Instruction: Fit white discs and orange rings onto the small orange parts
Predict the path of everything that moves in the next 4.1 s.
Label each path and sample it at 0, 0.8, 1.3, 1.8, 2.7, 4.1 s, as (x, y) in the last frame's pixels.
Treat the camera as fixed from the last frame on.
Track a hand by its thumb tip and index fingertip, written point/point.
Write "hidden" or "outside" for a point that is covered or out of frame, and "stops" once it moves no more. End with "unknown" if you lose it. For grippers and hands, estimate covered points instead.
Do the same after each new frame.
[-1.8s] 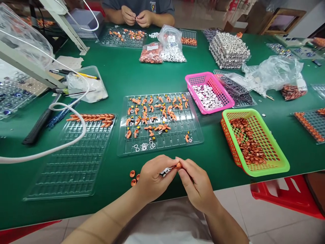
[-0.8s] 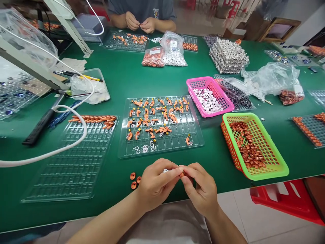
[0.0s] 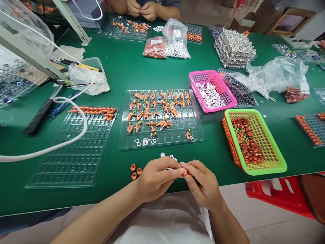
right hand: (187, 176)/(180, 165) (188, 176)/(179, 168) (186, 171)/(179, 172) (181, 173)/(176, 170) (186, 173)/(180, 170) (188, 179)/(181, 166)

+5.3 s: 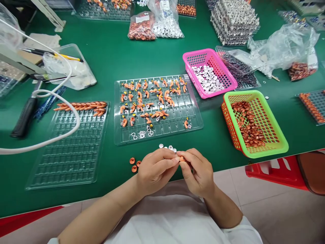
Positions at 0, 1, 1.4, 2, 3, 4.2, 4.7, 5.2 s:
small curved orange part: (181, 159) (182, 165) (180, 165) (179, 163) (180, 152) (75, 113) (87, 114) (87, 114)
left hand: (178, 162)/(181, 163) (188, 178)/(193, 156) (186, 178)/(190, 157) (184, 173)/(188, 157) (178, 157)/(181, 150) (79, 113)/(82, 115) (92, 113)/(90, 115) (92, 114)/(93, 114)
right hand: (184, 163)/(175, 156) (184, 170)/(178, 166) (182, 169)/(176, 167) (182, 168)/(173, 166) (183, 155)/(174, 153) unknown

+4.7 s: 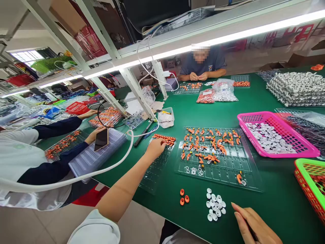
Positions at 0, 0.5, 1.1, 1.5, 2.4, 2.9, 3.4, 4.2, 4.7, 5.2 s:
small curved orange part: (239, 178) (239, 178) (239, 178) (239, 178) (239, 176) (241, 180) (235, 211) (244, 231) stops
thin white ring: (244, 182) (244, 182) (244, 182) (244, 182) hidden hidden (231, 216) (233, 217) (234, 218) (231, 220)
left hand: (167, 143)/(165, 144) (167, 144)/(166, 144) (204, 202)/(210, 198) (213, 197)/(218, 194) (210, 195)/(215, 192) (213, 200)/(217, 196) (231, 221)/(228, 207) (231, 224)/(241, 225) (229, 220)/(236, 219) (225, 219)/(231, 225)

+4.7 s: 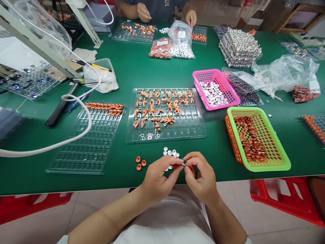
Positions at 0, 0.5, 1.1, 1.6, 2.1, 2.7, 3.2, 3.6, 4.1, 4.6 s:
thin white ring: (183, 164) (181, 166) (180, 166) (181, 168) (181, 172) (182, 167) (181, 165) (181, 166) stops
left hand: (180, 167)/(184, 165) (177, 167)/(181, 170) (175, 168)/(179, 170) (175, 168)/(178, 174) (178, 170)/(178, 177) (179, 169)/(180, 172) (177, 165)/(181, 168) (177, 167)/(180, 169) (176, 165)/(178, 171) (178, 167)/(177, 173)
right hand: (187, 168)/(186, 169) (187, 168)/(187, 171) (186, 168)/(186, 172) (186, 170)/(186, 173) (186, 172)/(187, 176) (186, 168)/(187, 172) (185, 168)/(184, 170) (186, 167)/(186, 170) stops

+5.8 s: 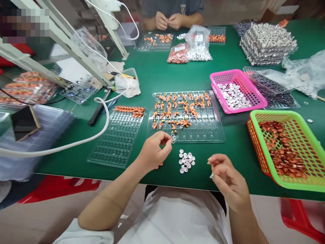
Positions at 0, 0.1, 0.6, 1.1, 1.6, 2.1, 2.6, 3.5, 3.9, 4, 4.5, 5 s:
white disc: hidden hidden hidden hidden (183, 149) (195, 160) (195, 167) (197, 169) (197, 169) (196, 169) (196, 170) (196, 166)
left hand: (170, 141)/(170, 145) (165, 135)/(166, 138) (164, 126)/(167, 128) (179, 149)/(182, 149) (184, 149)/(184, 150) (197, 159)/(201, 155) (197, 171)/(198, 165) (196, 171)/(200, 168) (196, 171)/(202, 169) (197, 171)/(201, 169) (196, 172)/(201, 170) (197, 169)/(200, 166)
right hand: (212, 173)/(211, 178) (212, 171)/(212, 176) (207, 169)/(207, 173) (211, 170)/(211, 174) (211, 172)/(211, 176) (202, 178)/(201, 182) (206, 171)/(206, 175) (202, 170)/(202, 175) (201, 170)/(202, 175) (201, 171)/(201, 175) (200, 171)/(201, 175) (198, 171)/(198, 171)

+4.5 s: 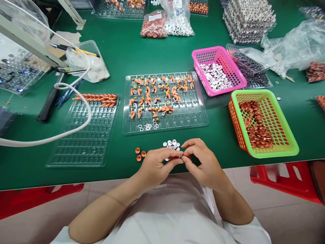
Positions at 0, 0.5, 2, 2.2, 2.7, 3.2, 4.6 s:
small curved orange part: (188, 157) (186, 154) (188, 156) (189, 157) (192, 163) hidden (181, 158)
orange ring: (138, 150) (138, 150) (138, 150) (138, 150) (138, 150) (137, 151) (178, 149)
left hand: (182, 159)/(186, 156) (182, 156)/(184, 152) (180, 157)/(184, 155) (179, 158)/(183, 151) (166, 160)/(172, 145) (135, 149)/(140, 149) (186, 156)/(186, 145)
right hand: (185, 156)/(186, 160) (184, 158)/(183, 157) (185, 164)/(183, 150) (184, 159)/(182, 154) (187, 159)/(181, 157) (189, 154)/(185, 155) (184, 161)/(182, 162)

